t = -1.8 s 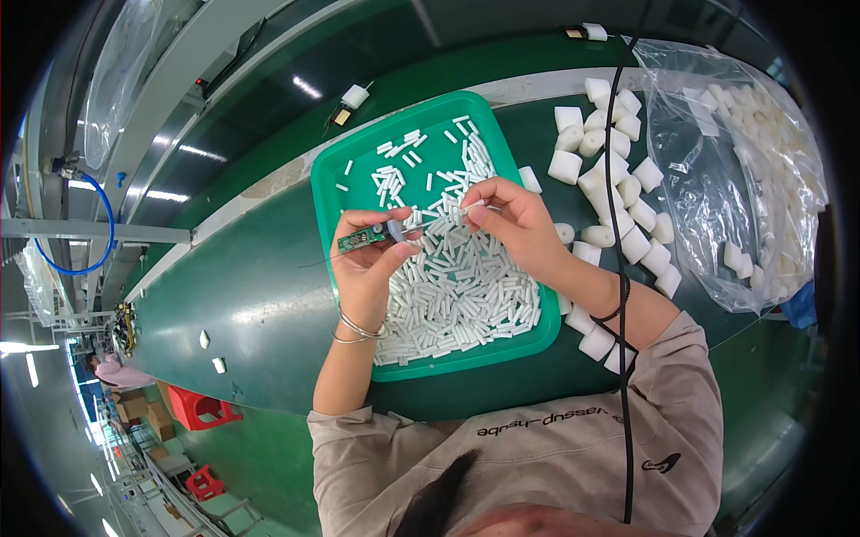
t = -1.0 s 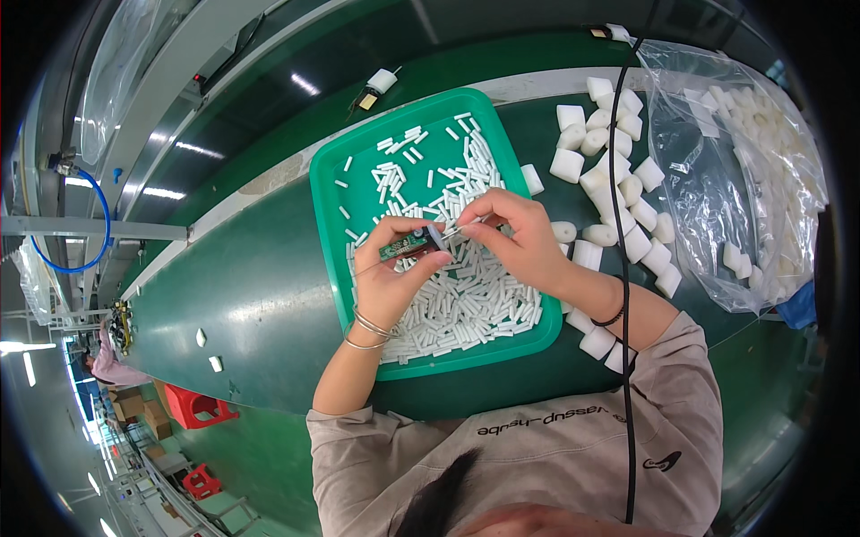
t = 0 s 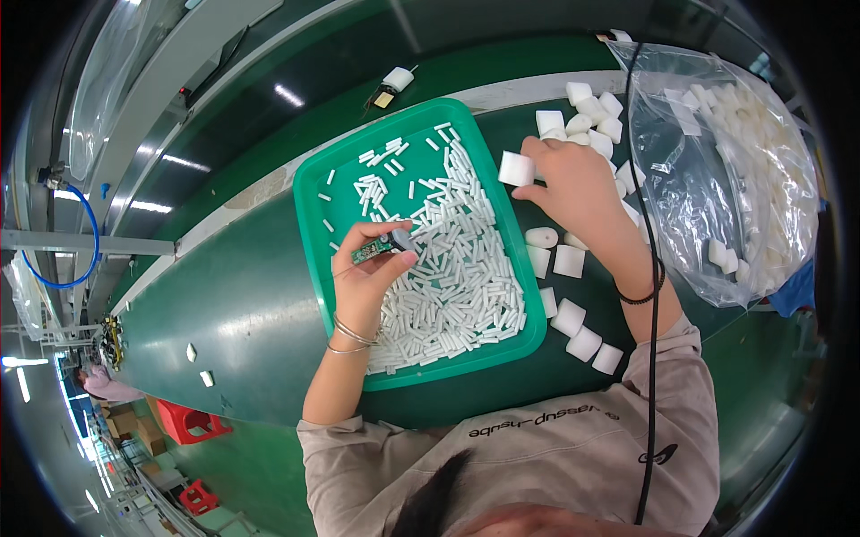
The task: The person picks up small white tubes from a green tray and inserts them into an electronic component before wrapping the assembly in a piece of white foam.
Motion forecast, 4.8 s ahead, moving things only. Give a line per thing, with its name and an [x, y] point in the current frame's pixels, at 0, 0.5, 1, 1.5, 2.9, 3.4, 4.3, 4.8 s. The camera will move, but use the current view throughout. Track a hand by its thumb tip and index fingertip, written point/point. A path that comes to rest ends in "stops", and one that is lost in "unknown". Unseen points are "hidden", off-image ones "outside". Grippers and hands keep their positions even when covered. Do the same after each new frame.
electronic component with green circuit board: [382, 244] [373, 254] [374, 253] [381, 252] [326, 221] [228, 166] stops
white foam sleeve: [516, 169] [432, 244] [445, 248] [439, 249] [363, 204] [228, 150] stops
left hand: [416, 252]/[398, 228] [414, 252]/[392, 226] [410, 262]/[387, 233] [425, 265]/[400, 235] [359, 217]/[345, 194] [222, 174]/[222, 194] [241, 240]/[243, 215] [249, 235]/[252, 212]
right hand: [530, 191]/[533, 156] [450, 255]/[441, 215] [453, 257]/[451, 226] [450, 264]/[454, 215] [451, 256]/[452, 202] [516, 355]/[503, 348] [549, 242]/[526, 203] [566, 503]/outside

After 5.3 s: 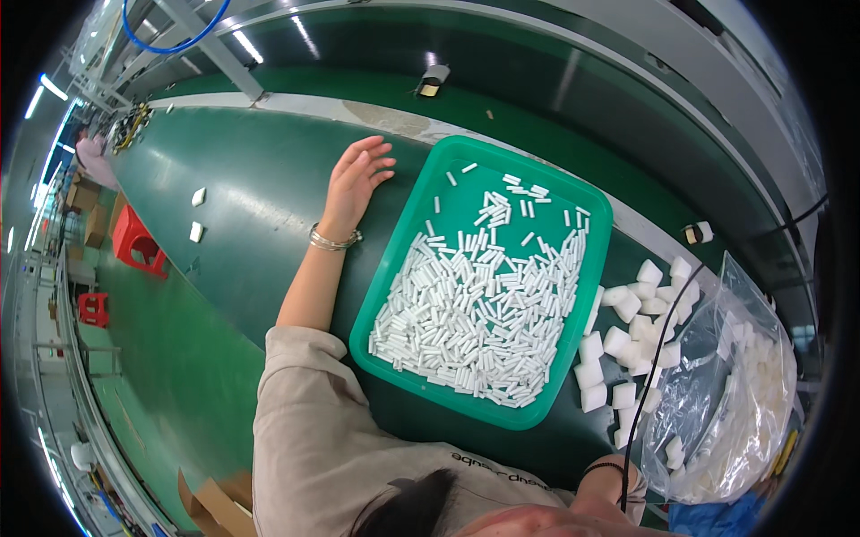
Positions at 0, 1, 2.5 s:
right hand: outside outside [507, 371]/[503, 360]

